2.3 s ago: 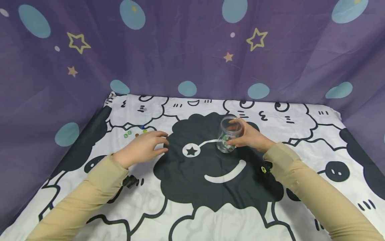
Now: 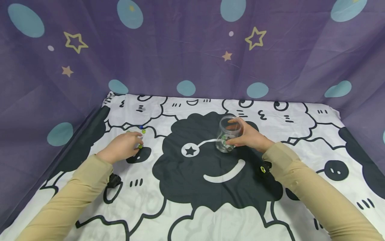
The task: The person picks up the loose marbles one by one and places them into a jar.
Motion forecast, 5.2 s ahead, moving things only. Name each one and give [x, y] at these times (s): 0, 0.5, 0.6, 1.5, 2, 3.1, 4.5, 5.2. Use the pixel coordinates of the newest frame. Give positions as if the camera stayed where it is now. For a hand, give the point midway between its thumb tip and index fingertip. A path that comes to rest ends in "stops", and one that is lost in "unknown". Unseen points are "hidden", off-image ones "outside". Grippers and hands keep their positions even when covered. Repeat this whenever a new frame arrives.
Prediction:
yellow-green marble: [140, 147] [141, 145] [141, 145] [141, 144] [148, 141] [165, 139] [191, 132] [213, 126]
left hand: [135, 148] [136, 147] [136, 146] [136, 145] [145, 142] [161, 139] [188, 134] [209, 128]

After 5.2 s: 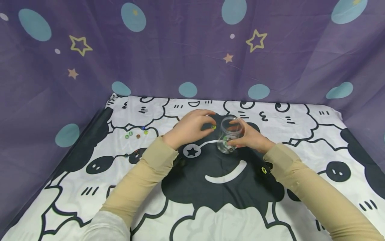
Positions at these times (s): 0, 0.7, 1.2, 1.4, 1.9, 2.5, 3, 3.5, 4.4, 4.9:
yellow-green marble: [214, 127] [227, 123] [227, 123] [227, 123] hidden hidden hidden hidden hidden hidden
left hand: [211, 128] [223, 125] [223, 125] [223, 125] [221, 125] [215, 129] [207, 139] [197, 145] [177, 152] [165, 152]

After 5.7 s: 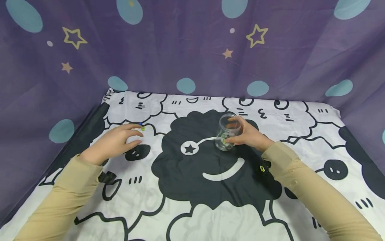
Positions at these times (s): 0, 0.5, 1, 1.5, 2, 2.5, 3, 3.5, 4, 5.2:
left hand: [137, 140] [130, 144] [131, 149] [130, 150] [130, 152] [130, 151] [129, 150] [129, 150] [128, 149] [135, 146]

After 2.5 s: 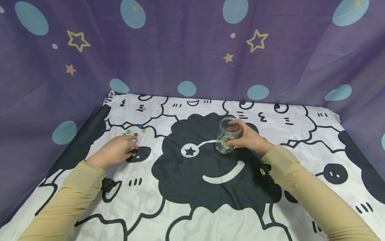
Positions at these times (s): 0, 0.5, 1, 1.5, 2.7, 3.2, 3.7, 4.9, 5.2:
dark red marble: [135, 151] [135, 151] [135, 150] [134, 149] [141, 145] [148, 145] [156, 141] [186, 129] [196, 128]
left hand: [130, 153] [130, 151] [130, 151] [128, 151] [136, 147] [144, 147] [152, 143] [182, 132] [192, 131]

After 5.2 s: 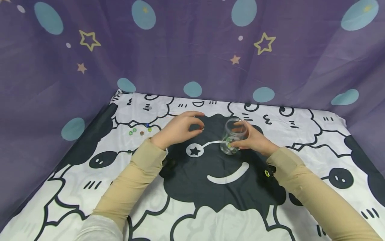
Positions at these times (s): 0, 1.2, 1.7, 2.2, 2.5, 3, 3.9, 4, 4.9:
dark red marble: [202, 128] [228, 121] [231, 123] hidden hidden hidden hidden hidden hidden
left hand: [198, 130] [224, 124] [227, 125] [226, 125] [223, 125] [219, 130] [209, 141] [207, 141] [180, 150]

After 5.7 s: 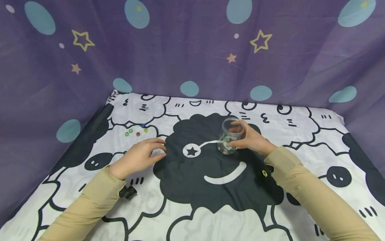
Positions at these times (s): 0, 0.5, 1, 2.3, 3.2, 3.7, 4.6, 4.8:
dark green marble: [125, 153] [125, 153] [125, 153] [125, 153] [126, 152] [126, 150] [132, 148] [135, 148]
left hand: [161, 154] [148, 148] [134, 146] [122, 155] [122, 154] [122, 152] [128, 150] [130, 150]

